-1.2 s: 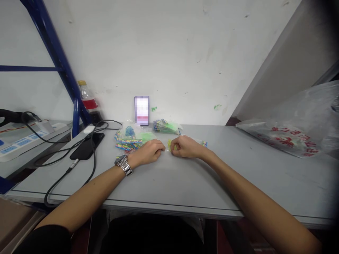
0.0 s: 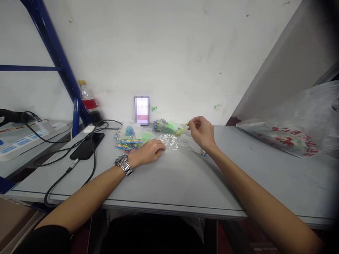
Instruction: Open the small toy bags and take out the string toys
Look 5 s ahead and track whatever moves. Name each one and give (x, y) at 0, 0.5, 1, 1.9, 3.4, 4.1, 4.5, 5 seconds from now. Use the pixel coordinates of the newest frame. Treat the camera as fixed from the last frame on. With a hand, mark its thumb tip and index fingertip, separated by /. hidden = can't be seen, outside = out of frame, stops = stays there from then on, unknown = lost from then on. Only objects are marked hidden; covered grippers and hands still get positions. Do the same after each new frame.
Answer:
yellow string toy: (182, 130) (181, 131) (169, 135) (177, 138) (170, 140) (173, 136) (167, 131) (165, 135)
left hand: (160, 150)/(165, 154) (161, 149)/(165, 151) (168, 143)/(167, 141) (161, 136)/(161, 141) (167, 138)/(165, 140) (163, 137)/(162, 144) (163, 136)/(161, 143) (162, 135)/(159, 132)
right hand: (190, 123)/(190, 124) (184, 119)/(187, 122) (172, 127)/(174, 130) (176, 132)/(176, 127) (172, 131)/(174, 129) (176, 127)/(181, 125) (173, 132)/(175, 127) (172, 139)/(168, 136)

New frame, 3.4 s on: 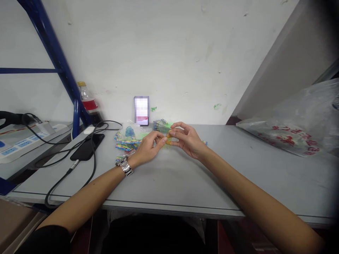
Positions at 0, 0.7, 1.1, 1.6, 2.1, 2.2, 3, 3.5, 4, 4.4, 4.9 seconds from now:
yellow string toy: (169, 140) (172, 136) (166, 131) (165, 136) (163, 134) (163, 135) (164, 141) (169, 140) (173, 134) (172, 137) (171, 137)
left hand: (166, 138)/(164, 140) (162, 138)/(162, 144) (162, 137)/(161, 143) (161, 136)/(158, 132) (165, 137)/(162, 141) (167, 138)/(163, 141) (170, 141)/(166, 146) (172, 144)/(166, 150) (170, 146)/(168, 145) (168, 146)/(166, 142) (170, 143)/(166, 143)
right hand: (171, 132)/(173, 129) (175, 127)/(180, 125) (172, 132)/(174, 128) (171, 139)/(167, 136) (175, 135)/(166, 127) (175, 134)/(168, 119) (167, 137)/(176, 109) (172, 132)/(188, 104) (170, 135)/(179, 106) (174, 134)/(171, 111) (172, 135)/(170, 112)

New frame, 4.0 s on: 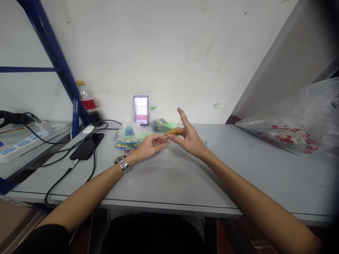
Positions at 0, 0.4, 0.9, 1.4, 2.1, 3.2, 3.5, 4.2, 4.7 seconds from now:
yellow string toy: (173, 133) (171, 136) (170, 136) (171, 136) (170, 137) (169, 136) (168, 137) (166, 140) (167, 140)
left hand: (170, 145)/(168, 144) (167, 145)/(165, 141) (169, 142)/(166, 143) (167, 142)/(165, 145) (170, 145)/(167, 144) (168, 145)/(167, 139) stops
right hand: (169, 134)/(178, 105) (173, 133)/(171, 110) (171, 134)/(169, 111) (173, 132)/(172, 108) (171, 134)/(168, 111) (172, 134)/(166, 113) (169, 136)/(165, 113) (167, 139)/(163, 116) (171, 136)/(165, 121)

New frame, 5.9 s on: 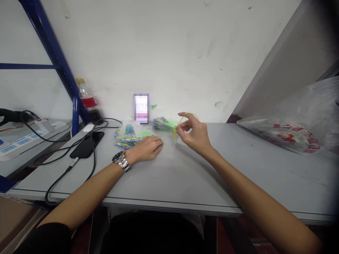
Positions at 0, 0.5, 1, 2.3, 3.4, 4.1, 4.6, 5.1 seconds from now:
yellow string toy: (175, 132) (173, 135) (171, 140) (167, 148) (168, 148) (167, 148) (168, 143) (166, 135)
small clear plastic wrapper: (167, 143) (167, 144) (167, 144) (165, 143) (165, 144) (166, 144) (166, 142) (165, 136)
left hand: (161, 146)/(163, 148) (164, 151)/(163, 147) (164, 153)/(162, 135) (165, 155)/(162, 129) (165, 156)/(162, 131) (165, 155)/(163, 131) (163, 144)/(161, 128) (158, 133)/(157, 132)
right hand: (179, 128)/(177, 116) (177, 131)/(175, 120) (173, 134)/(171, 124) (176, 147)/(171, 134) (173, 138)/(168, 141) (176, 142)/(175, 145) (174, 139)/(174, 138) (173, 133)/(176, 130)

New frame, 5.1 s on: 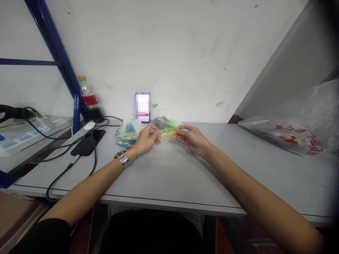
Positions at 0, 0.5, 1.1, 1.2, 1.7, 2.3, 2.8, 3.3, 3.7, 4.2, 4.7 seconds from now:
small clear plastic wrapper: (167, 135) (166, 134) (165, 135) (165, 135) (166, 134) (165, 134) (165, 135) (165, 136) (165, 137) stops
left hand: (160, 132)/(158, 131) (158, 130)/(158, 128) (156, 130)/(157, 130) (155, 130)/(157, 130) (161, 132)/(158, 130) (162, 131)/(153, 128) (168, 137)/(162, 131) (168, 138)/(163, 133) (166, 135)/(162, 136) (168, 136)/(166, 139) (166, 134)/(163, 137)
right hand: (175, 132)/(178, 129) (173, 133)/(174, 129) (174, 132)/(174, 132) (174, 132)/(174, 132) (169, 135)/(173, 132) (170, 134)/(174, 131) (169, 134)/(173, 132) (168, 133)/(170, 131) (167, 135)/(169, 135) (166, 136)/(167, 138) (166, 137)/(168, 139)

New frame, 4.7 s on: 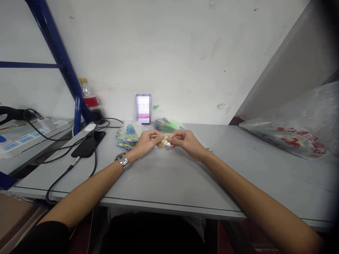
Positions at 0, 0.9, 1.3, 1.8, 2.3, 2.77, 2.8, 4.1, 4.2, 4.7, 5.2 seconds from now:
yellow string toy: (166, 140) (184, 126) (177, 130) (173, 129) (172, 136) (172, 133) (172, 133) (173, 127) (173, 126) (173, 134) (172, 138)
small clear plastic wrapper: (166, 142) (183, 127) (175, 130) (172, 130) (172, 138) (172, 134) (172, 134) (172, 128) (172, 128) (173, 136) (172, 140)
clear toy bag with blue and yellow header: hidden (189, 144) (181, 150) (173, 158) (168, 160) (165, 156) (165, 156) (169, 152) (168, 152) (164, 146) (165, 147)
left hand: (167, 136)/(163, 140) (164, 137)/(160, 138) (171, 152)/(172, 150) (176, 158)/(165, 164) (171, 154)/(161, 155) (163, 151)/(169, 154) (163, 151)/(169, 154) (173, 161)/(173, 139) (171, 159)/(173, 138) (167, 154)/(166, 131) (167, 155)/(166, 129)
right hand: (166, 139)/(169, 141) (187, 123)/(189, 128) (180, 126)/(182, 131) (177, 125)/(179, 132) (172, 130)/(178, 136) (176, 125)/(180, 132) (175, 126)/(180, 132) (178, 123)/(181, 131) (179, 123)/(182, 131) (177, 127)/(181, 132) (175, 133)/(177, 137)

